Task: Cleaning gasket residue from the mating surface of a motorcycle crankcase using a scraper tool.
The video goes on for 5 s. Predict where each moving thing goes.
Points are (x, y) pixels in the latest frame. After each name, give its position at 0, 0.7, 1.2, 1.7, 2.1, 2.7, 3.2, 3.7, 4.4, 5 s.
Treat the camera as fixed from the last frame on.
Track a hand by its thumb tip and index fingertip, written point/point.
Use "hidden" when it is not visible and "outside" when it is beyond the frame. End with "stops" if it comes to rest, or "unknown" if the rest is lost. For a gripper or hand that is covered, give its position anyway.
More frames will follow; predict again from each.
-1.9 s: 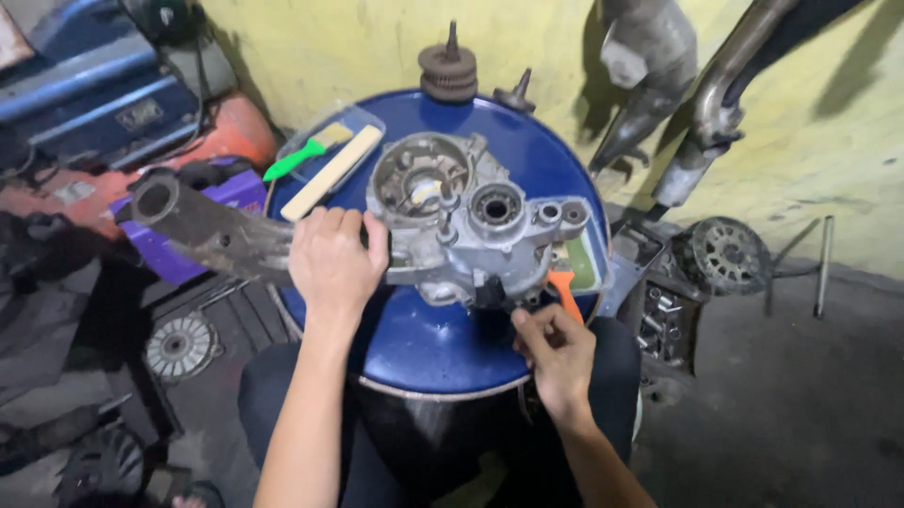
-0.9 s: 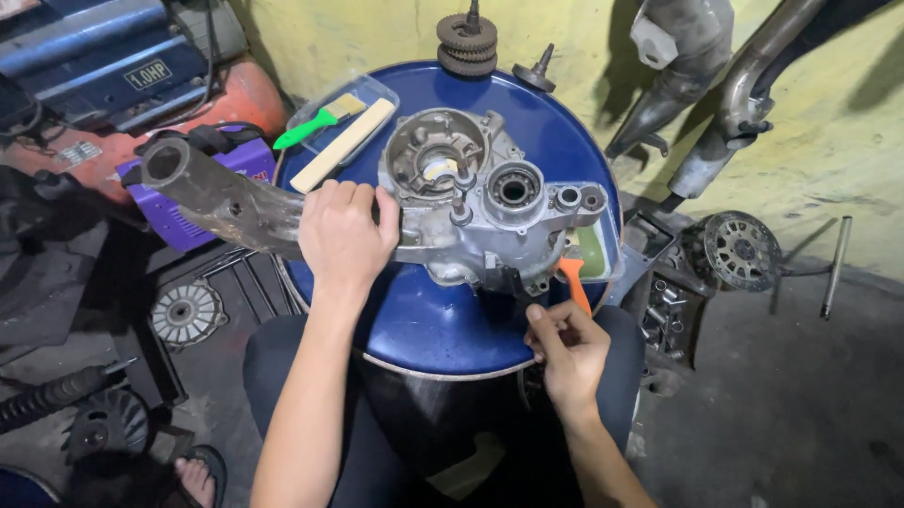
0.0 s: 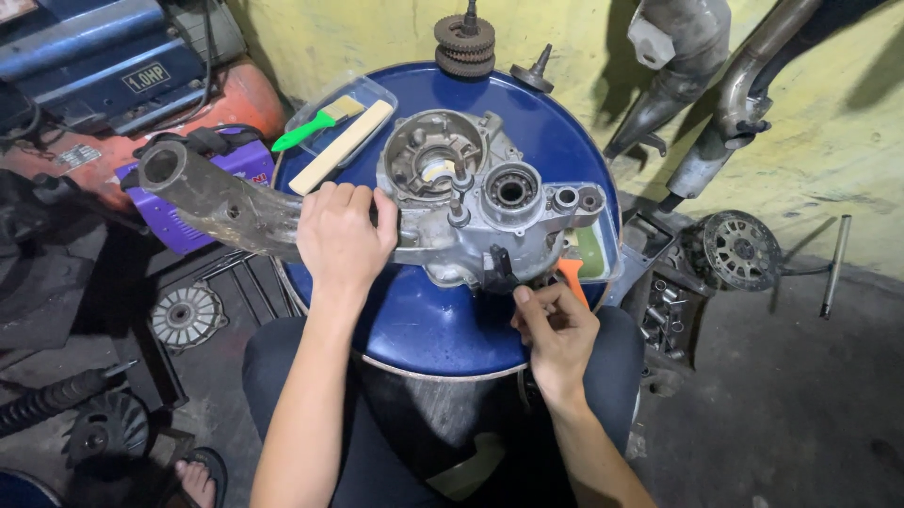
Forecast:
right hand: (519, 288)/(519, 311) (524, 306)/(522, 325) (526, 298)/(522, 318) (520, 283)/(516, 304) (525, 305)/(525, 325) (525, 296)/(524, 321) (527, 294)/(524, 317) (527, 297)/(526, 321) (531, 304)/(529, 328) (527, 295)/(529, 324)

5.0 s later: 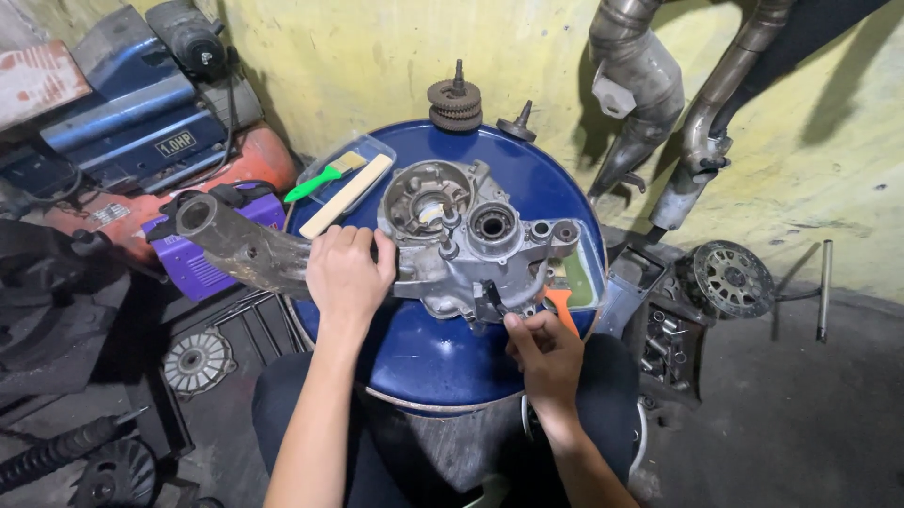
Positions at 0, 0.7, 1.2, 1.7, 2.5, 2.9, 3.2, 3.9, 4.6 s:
right hand: (511, 316)/(514, 342) (512, 323)/(514, 347) (507, 310)/(510, 336) (511, 321)/(514, 343) (512, 320)/(521, 347) (508, 311)/(508, 329) (508, 315)/(503, 327) (515, 323)/(501, 340) (503, 312)/(495, 323)

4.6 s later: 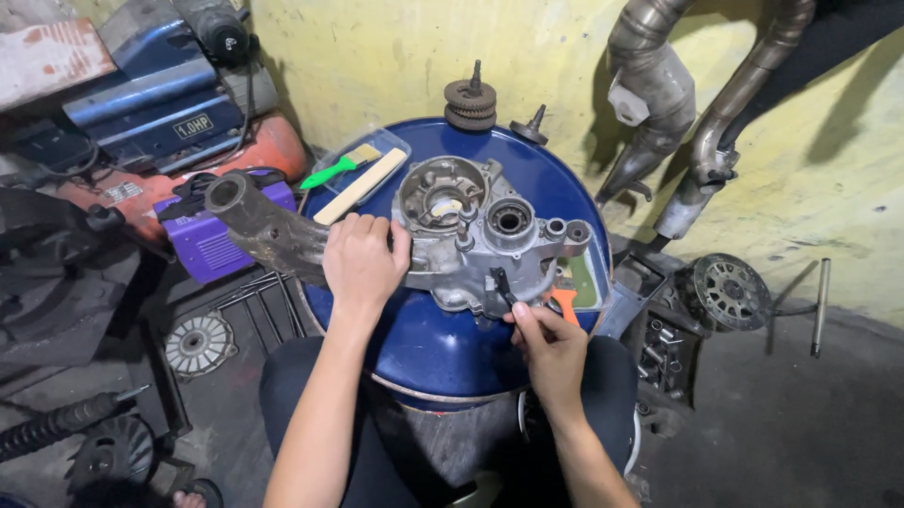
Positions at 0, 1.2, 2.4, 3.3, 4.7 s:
small black brush: (508, 296) (509, 299) (526, 318) (512, 294) (513, 299)
right hand: (516, 306)/(506, 317) (518, 308)/(504, 328) (538, 326)/(524, 343) (520, 303)/(509, 312) (520, 307)/(510, 318)

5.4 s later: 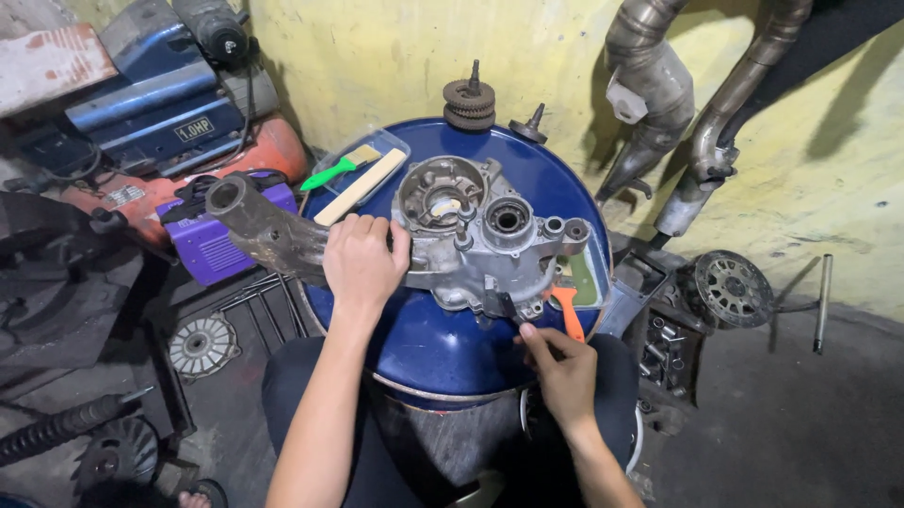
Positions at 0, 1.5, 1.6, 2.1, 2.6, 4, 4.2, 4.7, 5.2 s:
small black brush: (516, 317) (519, 318) (513, 312) (509, 294) (511, 309) (510, 323) (507, 319) (497, 310) (525, 316)
right hand: (522, 328)/(516, 339) (530, 328)/(520, 340) (523, 322)/(514, 334) (517, 302)/(507, 313) (518, 319)/(510, 331) (518, 331)/(517, 346) (515, 328)/(514, 342) (503, 317)/(505, 326) (534, 330)/(535, 334)

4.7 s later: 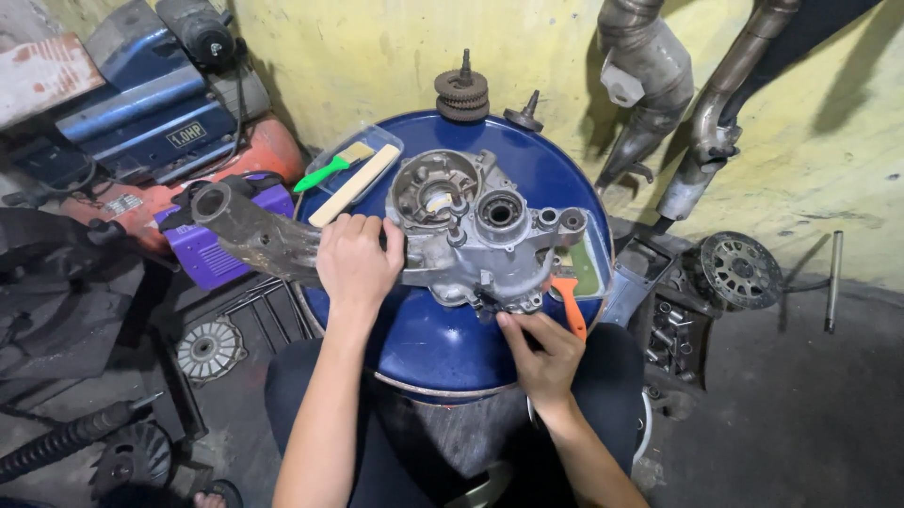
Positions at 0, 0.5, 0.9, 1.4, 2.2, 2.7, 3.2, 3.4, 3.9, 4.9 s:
small black brush: (493, 306) (522, 311) (502, 292) (506, 297) (503, 291) (510, 307) (509, 306) (506, 296) (507, 272) (468, 237)
right hand: (499, 313)/(501, 322) (532, 325)/(534, 329) (507, 302)/(506, 312) (512, 307)/(509, 322) (511, 299)/(504, 319) (517, 318)/(512, 333) (516, 315)/(512, 330) (513, 306)/(506, 322) (515, 289)/(514, 294) (471, 258)/(482, 274)

